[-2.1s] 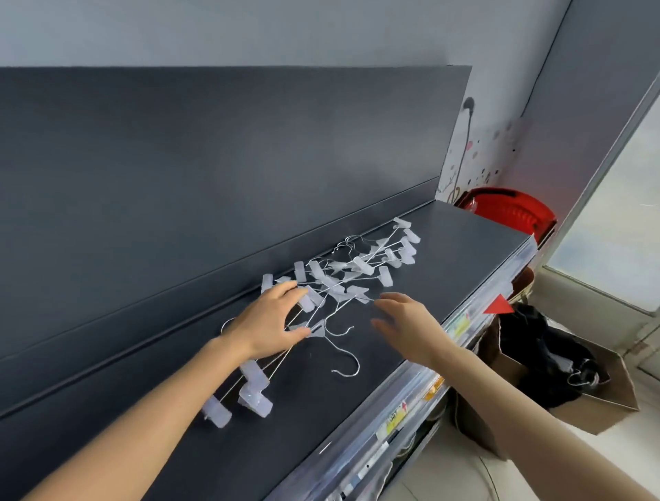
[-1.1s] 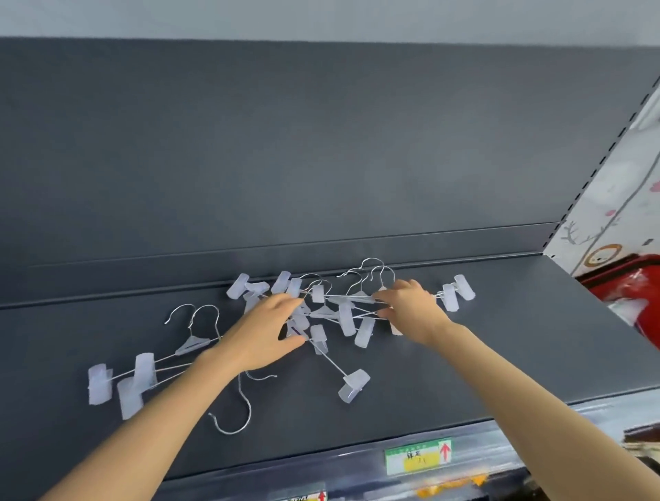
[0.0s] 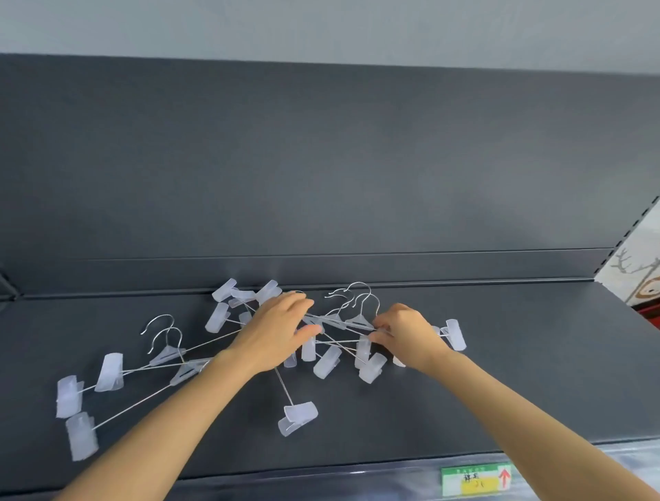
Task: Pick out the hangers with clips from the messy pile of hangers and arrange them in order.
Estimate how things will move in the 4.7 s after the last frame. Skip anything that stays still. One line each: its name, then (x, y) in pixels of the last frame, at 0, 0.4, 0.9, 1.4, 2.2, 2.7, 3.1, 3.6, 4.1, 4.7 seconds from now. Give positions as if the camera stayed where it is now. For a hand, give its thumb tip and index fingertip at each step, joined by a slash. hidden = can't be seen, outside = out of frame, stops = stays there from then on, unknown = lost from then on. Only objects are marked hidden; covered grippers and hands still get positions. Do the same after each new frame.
wire hanger with translucent clips: (334, 321) (348, 324) (366, 326) (387, 308) (451, 300) (473, 296) (481, 301) (491, 301) (479, 296) (471, 301)
wire hanger with translucent clips: (359, 323) (363, 329) (401, 328) (416, 317) (464, 313) (488, 300) (497, 307) (495, 310) (485, 308) (478, 308)
left hand: (322, 324)/(313, 298) (344, 322)/(339, 328) (356, 326)/(352, 334) (372, 302)/(365, 316) (431, 294)/(430, 308) (454, 292)/(450, 304) (464, 296)/(456, 308) (473, 298)/(476, 307) (465, 299)/(467, 306) (443, 292)/(441, 303)
right hand: (370, 334)/(386, 342) (390, 343)/(384, 342) (411, 325)/(399, 317) (426, 312)/(417, 304) (466, 313)/(467, 307) (496, 314)/(501, 303) (504, 321)/(510, 313) (498, 322)/(511, 321) (488, 325)/(494, 315) (482, 308)/(488, 311)

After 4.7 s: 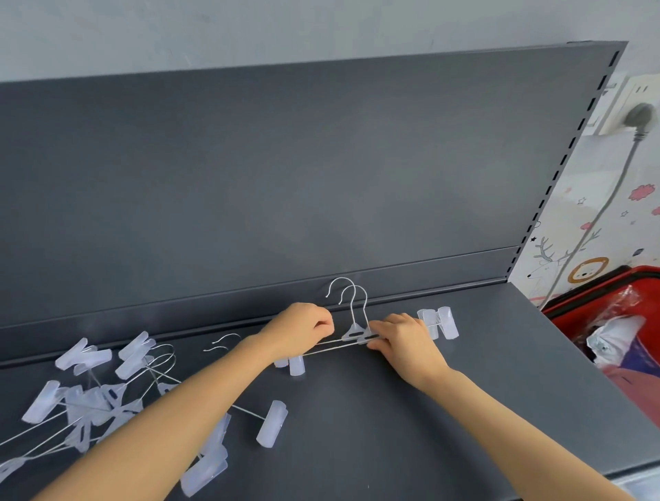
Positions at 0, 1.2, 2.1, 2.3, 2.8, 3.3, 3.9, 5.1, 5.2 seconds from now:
wire hanger with translucent clips: (367, 338) (375, 346) stops
left hand: (323, 325)/(324, 337) (287, 376)/(294, 354) (274, 348)/(298, 332) (275, 349)/(297, 330) (278, 360)/(287, 330) (301, 366)/(315, 329) (301, 375)/(311, 328) (150, 419)/(158, 372) (133, 420)/(141, 377)
right hand: (370, 337)/(378, 340) (379, 349)/(384, 350) (377, 346)/(386, 354) (378, 347)/(389, 353) (362, 341)/(372, 333) (464, 340)/(454, 336) (445, 343)/(452, 328) (205, 404)/(212, 386) (191, 412)/(197, 399)

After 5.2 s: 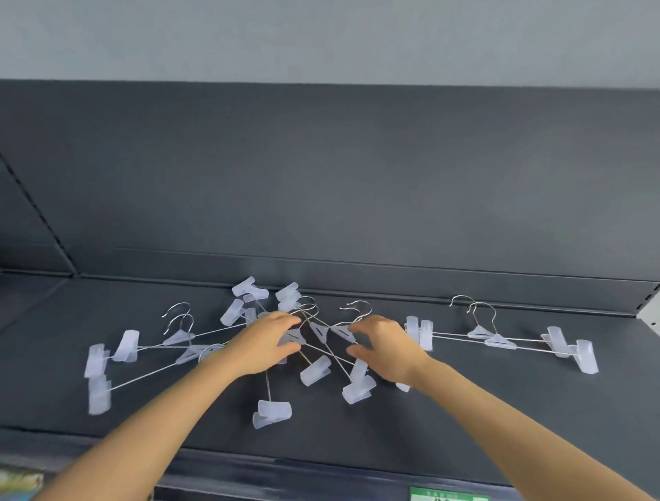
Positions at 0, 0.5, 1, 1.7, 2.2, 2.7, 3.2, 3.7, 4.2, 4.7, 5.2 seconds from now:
wire hanger with translucent clips: (319, 332) (319, 332) (319, 332) (339, 338) (343, 326) (439, 335) (524, 355) (524, 360) stops
wire hanger with translucent clips: (343, 333) (341, 331) (356, 317) (380, 301) (434, 310) (526, 298) (591, 323) (600, 331) (590, 347) (552, 377) (542, 376)
left hand: (301, 341)/(302, 313) (298, 339)/(301, 322) (309, 319)/(305, 322) (342, 333)/(352, 314) (336, 333)/(323, 316) (428, 335)/(415, 332) (518, 360)/(506, 355) (520, 360)/(507, 362) (478, 327)/(482, 331) (441, 324)/(439, 310) (450, 356)/(447, 333)
right hand: (350, 345)/(350, 338) (357, 338)/(364, 339) (372, 324)/(376, 332) (389, 312)/(387, 319) (443, 323)/(440, 328) (530, 310)/(527, 320) (599, 334)/(594, 347) (612, 344)/(614, 362) (596, 354)/(602, 368) (567, 381)/(561, 382) (558, 379)/(560, 390)

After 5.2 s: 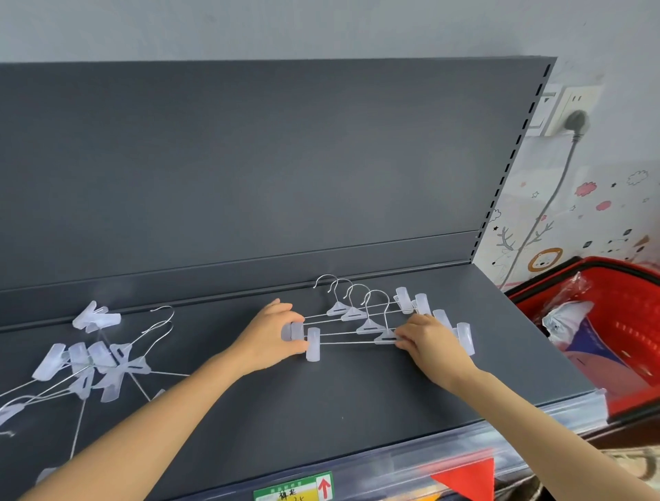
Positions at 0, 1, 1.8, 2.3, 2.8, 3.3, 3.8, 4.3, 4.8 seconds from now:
wire hanger with translucent clips: (121, 370) (121, 370) (121, 370) (121, 370) (121, 370) (121, 370) (121, 370) (121, 370) (143, 352)
wire hanger with translucent clips: (138, 366) (138, 366) (138, 366) (138, 366) (138, 366) (138, 356) (159, 356) (170, 319) (194, 320)
left hand: (306, 340)/(306, 317) (294, 330)/(307, 320) (278, 356)/(282, 307) (109, 397)/(123, 336) outside/(6, 381) outside/(21, 373) (44, 404)/(71, 360) (81, 368)/(95, 358) (159, 357)/(136, 353)
right hand: (400, 336)/(404, 345) (409, 336)/(405, 341) (339, 346)/(344, 323) (200, 361)/(215, 337) (125, 378)/(132, 384) (146, 358)/(139, 367) (168, 359)/(164, 360) (159, 329)/(172, 319) (187, 326)/(195, 319)

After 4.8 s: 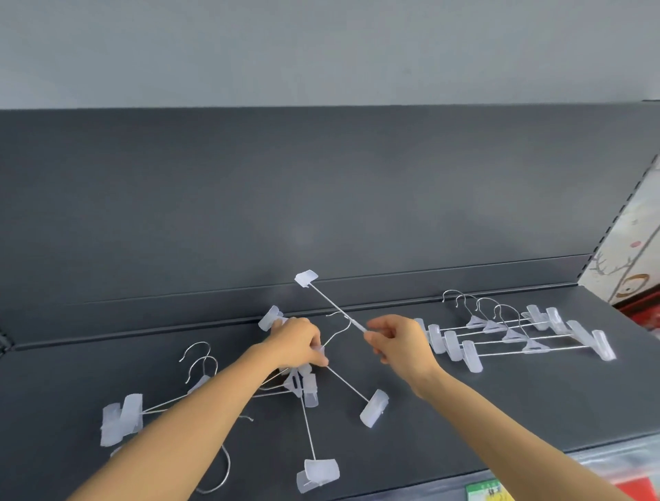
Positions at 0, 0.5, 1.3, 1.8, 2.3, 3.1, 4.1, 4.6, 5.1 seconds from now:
wire hanger with translucent clips: (319, 354) (312, 321) (377, 357) (529, 364) (573, 363) (555, 354) stops
wire hanger with translucent clips: (360, 326) (370, 300) (487, 319) (593, 305) (620, 314) (613, 319) (576, 373) (571, 367) (575, 364)
left hand: (327, 360)/(311, 355) (316, 325)/(305, 318) (381, 355)/(362, 355) (526, 364)/(509, 367) (578, 360)/(560, 360) (562, 355)/(546, 349) (545, 400)/(491, 331) (531, 388)/(494, 338) (539, 392)/(498, 336)
right hand: (368, 331)/(368, 326) (374, 307)/(374, 292) (494, 332)/(492, 339) (604, 314)/(602, 311) (634, 319)/(628, 314) (626, 325)/(619, 317) (588, 374)/(590, 371) (585, 369)/(584, 367) (582, 368)/(573, 341)

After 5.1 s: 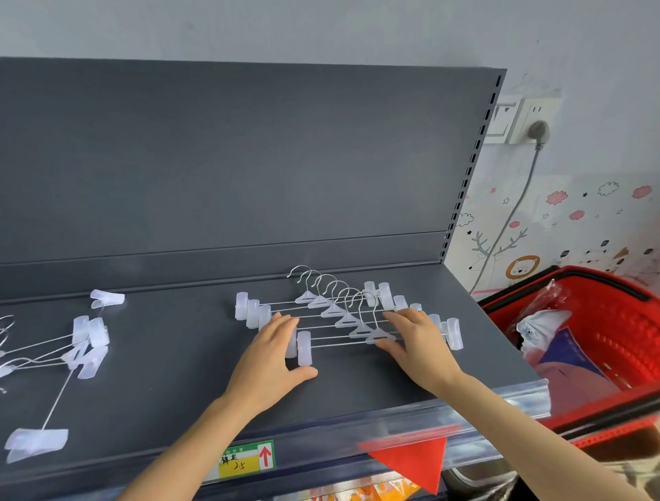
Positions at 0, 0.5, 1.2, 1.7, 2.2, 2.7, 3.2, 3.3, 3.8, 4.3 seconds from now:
wire hanger with translucent clips: (74, 356) (74, 356) (74, 356) (74, 356) (83, 354) (88, 350) (102, 351) (103, 354) (87, 364) (133, 376)
wire hanger with translucent clips: outside outside outside outside outside outside (8, 354) (9, 355) outside outside
left hand: (319, 362)/(297, 308) (269, 371)/(246, 310) outside outside outside outside outside outside outside outside
right hand: (379, 339)/(384, 314) (297, 353)/(303, 324) (84, 395)/(104, 360) (11, 381)/(34, 362) (40, 364)/(53, 357) (72, 340)/(73, 343) (96, 331)/(86, 339) (93, 329)/(94, 338) (82, 333)/(78, 342) (127, 350)/(127, 358)

